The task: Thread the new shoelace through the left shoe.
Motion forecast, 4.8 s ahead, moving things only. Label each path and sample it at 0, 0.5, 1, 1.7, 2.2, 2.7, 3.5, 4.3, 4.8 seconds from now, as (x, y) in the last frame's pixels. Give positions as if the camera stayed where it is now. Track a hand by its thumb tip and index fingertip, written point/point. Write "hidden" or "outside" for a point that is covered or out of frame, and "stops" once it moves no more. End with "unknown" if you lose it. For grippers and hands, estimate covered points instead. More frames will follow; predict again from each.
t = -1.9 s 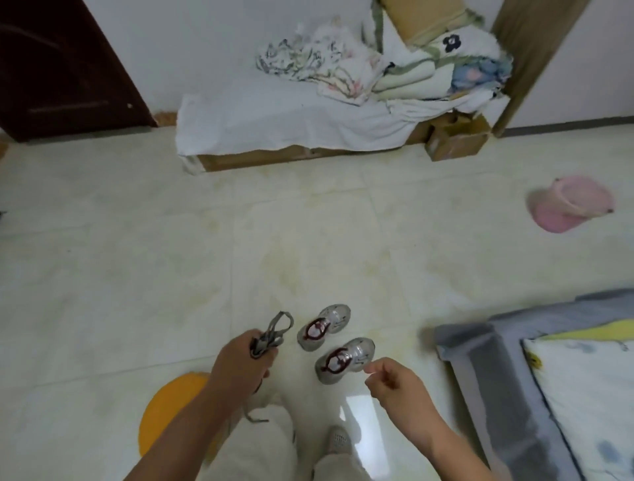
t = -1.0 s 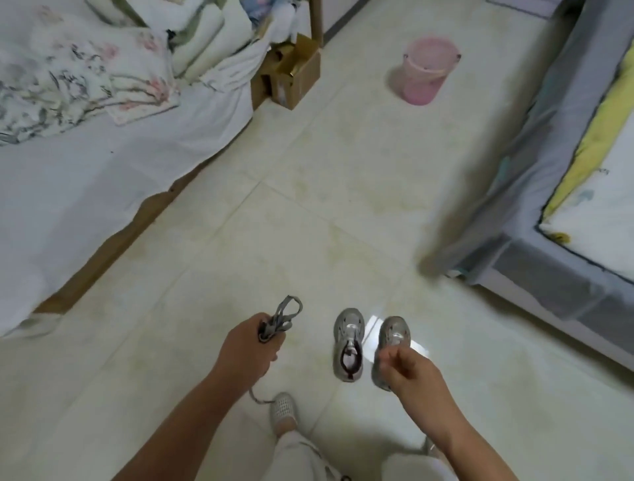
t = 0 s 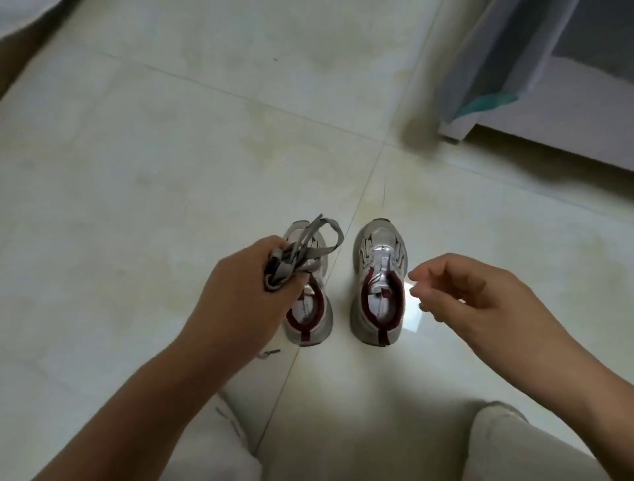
gray flat shoelace: (289, 264) (303, 339) (332, 408) (208, 308) (223, 329) (324, 361) (284, 291) (395, 287) (468, 313)
gray flat shoelace: hidden hidden hidden (462, 181) (533, 159) (470, 182) (548, 202) outside (483, 277)
left hand: (303, 268)/(302, 273) (323, 349)/(322, 351) (364, 412)/(345, 415) (109, 202)/(100, 227) (154, 259)/(149, 396) (401, 395)/(356, 360) (289, 188)/(279, 245) (423, 256)/(426, 284) (499, 313)/(515, 324)
right hand: (416, 285)/(409, 291) (405, 323)/(397, 313) (377, 372)/(368, 390) (605, 317)/(622, 346) outside outside outside outside (495, 359)/(480, 314)

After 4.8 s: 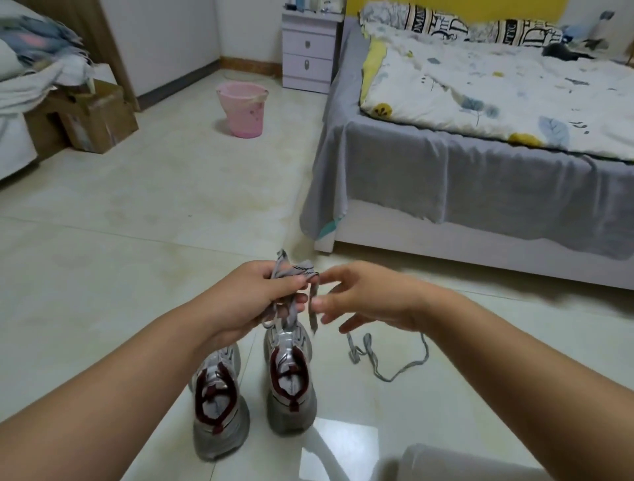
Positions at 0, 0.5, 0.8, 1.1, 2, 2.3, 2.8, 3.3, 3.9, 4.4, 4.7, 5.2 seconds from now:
gray flat shoelace: (292, 286) (211, 294) (200, 257) (206, 281) (222, 283) (194, 298) (193, 309) (179, 327) (173, 332) (172, 333) (171, 331) (156, 335)
silver sneaker with maroon lining: (219, 399) (219, 399) (219, 399) (219, 399) (219, 399) (219, 399) (219, 399) (219, 399) (219, 399) (214, 390) (212, 390) (206, 386)
left hand: (306, 281)/(316, 285) (197, 250)/(219, 280) (93, 274)/(114, 296) (102, 258)/(128, 257) (154, 287)/(157, 291) (203, 306)/(209, 302) (180, 297)/(164, 311) (201, 346)/(199, 347) (214, 345)/(205, 353) (201, 388)/(203, 366) (207, 348)/(197, 353) (201, 347)/(194, 348)
right hand: (310, 304)/(308, 296) (251, 282)/(246, 292) (301, 226)/(285, 231) (285, 219)/(269, 229) (255, 271)/(244, 273) (195, 295)/(191, 292) (216, 319)/(223, 329) (223, 334)/(228, 341) (220, 346)/(223, 347) (213, 355)/(215, 347) (210, 355)/(215, 339) (195, 352)/(203, 347)

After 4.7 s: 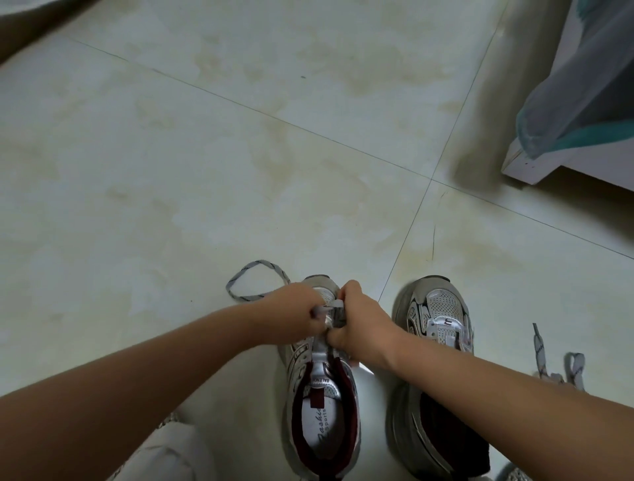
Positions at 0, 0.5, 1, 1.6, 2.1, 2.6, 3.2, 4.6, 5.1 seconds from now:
gray flat shoelace: (272, 275) (253, 290) (321, 325) (352, 315) (347, 347) (286, 297) (295, 310) (307, 304) (289, 301)
silver sneaker with maroon lining: (321, 377) (316, 382) (321, 383) (338, 382) (339, 385) (339, 385) (339, 385) (338, 382) (339, 378)
left hand: (322, 317)/(309, 324) (320, 326)/(311, 334) (310, 341)/(315, 303) (339, 333)/(320, 287) (306, 252)/(323, 243) (219, 241)/(221, 230) (289, 310)/(288, 326) (311, 333)/(304, 339) (336, 349)/(319, 323)
right hand: (325, 330)/(335, 304) (306, 327)/(319, 317) (366, 258)/(363, 279) (456, 116)/(474, 147) (389, 272)/(401, 238) (331, 302)/(319, 330) (292, 295)/(302, 309) (326, 314)/(314, 308) (322, 322)/(325, 328)

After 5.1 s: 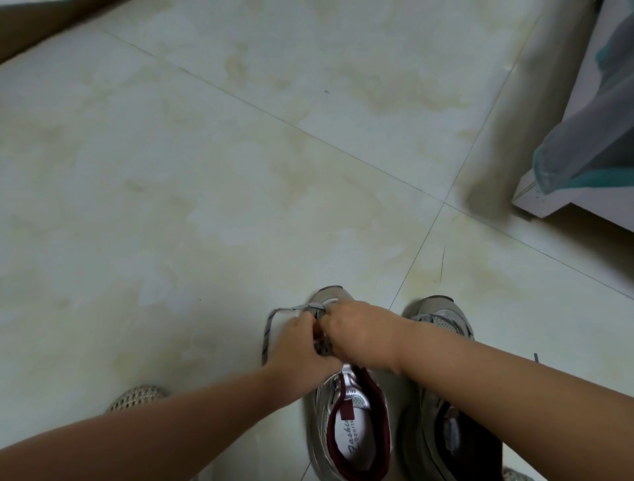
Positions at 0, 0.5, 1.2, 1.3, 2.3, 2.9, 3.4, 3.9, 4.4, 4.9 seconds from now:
gray flat shoelace: (302, 307) (366, 322) (358, 322) (360, 322) (389, 307) (425, 252) (294, 322) (319, 350) (327, 352) (324, 348)
silver sneaker with maroon lining: (348, 389) (342, 385) (340, 384) (341, 382) (340, 398) stops
left hand: (346, 360)/(329, 332) (339, 349)/(314, 311) (334, 356)/(341, 299) (342, 350)/(346, 314) (377, 176)/(417, 240) unknown
right hand: (334, 331)/(336, 338) (419, 204)/(429, 226) (384, 219)/(424, 247) (375, 229)/(404, 261) (526, 253)/(482, 216) unknown

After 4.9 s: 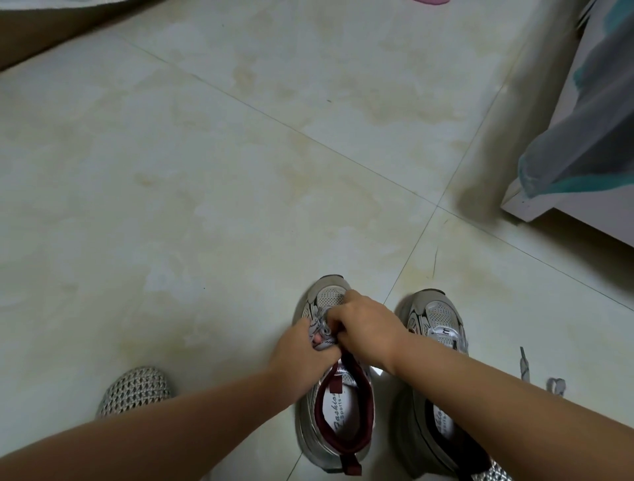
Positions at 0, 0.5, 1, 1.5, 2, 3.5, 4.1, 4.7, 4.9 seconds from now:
gray flat shoelace: (322, 333) (327, 335) (338, 322) (308, 317) (320, 152) (334, 333) stops
silver sneaker with maroon lining: (334, 373) (334, 374) (338, 376) (314, 371) (307, 363) (307, 363) (309, 384) stops
left hand: (339, 345)/(327, 338) (339, 339)/(314, 322) (343, 318)/(337, 337) (318, 320)/(297, 325) (320, 25)/(354, 43) (316, 328)/(311, 335) (331, 336)/(329, 330) (328, 334)/(331, 339) (315, 328)/(317, 344)
right hand: (341, 326)/(331, 328) (347, 322)/(349, 328) (358, 338)/(362, 333) (313, 341)/(313, 341) (353, 209)/(346, 233) (374, 311)/(371, 324) (346, 320)/(345, 330) (334, 335)/(340, 346) (342, 337)/(346, 348)

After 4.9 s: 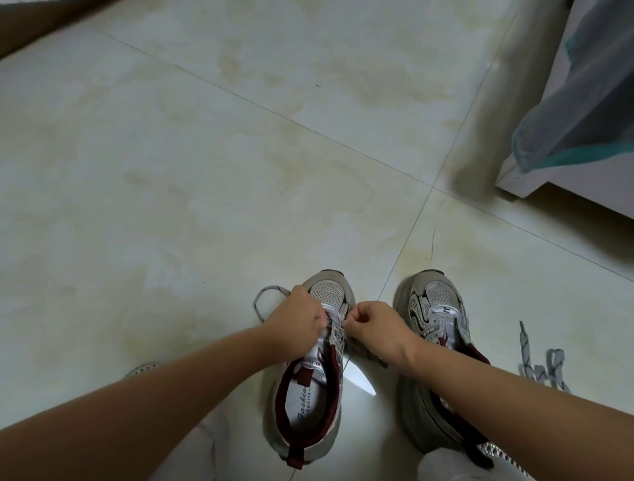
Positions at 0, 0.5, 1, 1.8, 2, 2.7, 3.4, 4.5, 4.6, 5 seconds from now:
gray flat shoelace: (335, 322) (300, 303) (288, 298) (315, 299) (322, 307) (283, 324) (294, 313) (307, 303) stops
silver sneaker with maroon lining: (310, 367) (304, 363) (303, 364) (298, 366) (300, 365) (301, 365) (303, 351) stops
left hand: (317, 314)/(320, 329) (266, 230)/(255, 229) (260, 270)/(233, 278) (291, 268)/(293, 259) (292, 318)/(297, 301) (241, 315)/(233, 264) (302, 321)/(277, 328) (306, 325)/(302, 316) (308, 327)/(303, 318) (299, 315)/(294, 320)
right hand: (344, 321)/(348, 332) (318, 328)/(328, 315) (316, 327)/(321, 316) (334, 269)/(334, 279) (363, 268)/(362, 279) (308, 310)/(305, 314) (301, 304)/(307, 308) (317, 281)/(324, 288) (316, 282)/(317, 284) (323, 310)/(319, 298)

